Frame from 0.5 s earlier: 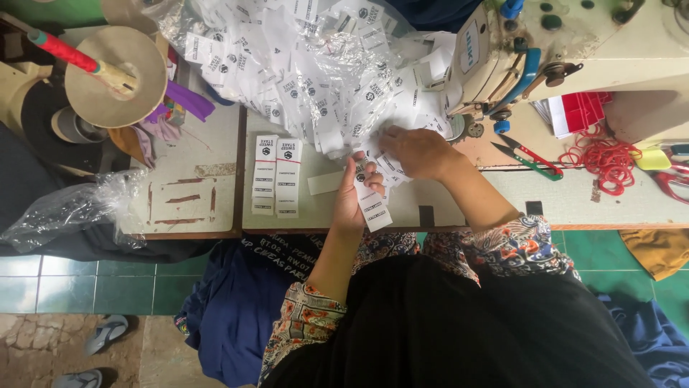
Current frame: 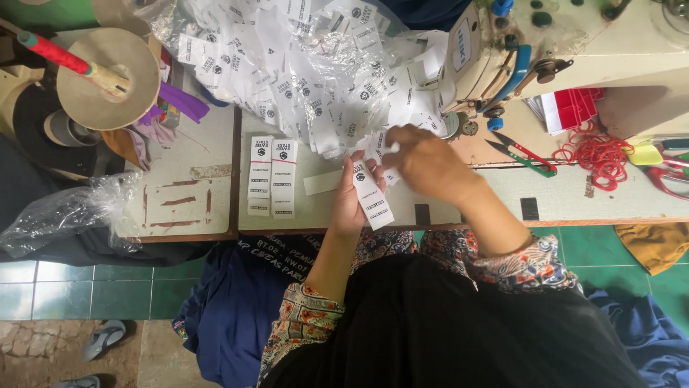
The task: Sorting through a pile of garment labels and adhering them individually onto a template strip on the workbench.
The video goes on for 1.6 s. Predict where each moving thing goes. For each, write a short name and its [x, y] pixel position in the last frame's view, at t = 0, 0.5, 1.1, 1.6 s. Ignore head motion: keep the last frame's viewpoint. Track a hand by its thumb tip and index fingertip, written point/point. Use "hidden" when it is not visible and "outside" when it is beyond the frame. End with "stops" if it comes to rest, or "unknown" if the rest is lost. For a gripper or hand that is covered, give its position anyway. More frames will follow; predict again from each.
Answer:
single white garment label: [376, 148] [364, 189] [371, 198] [373, 200]
right hand: [399, 160]/[387, 171] [372, 190]/[357, 176] [412, 158]/[410, 139] [398, 157]/[402, 141]

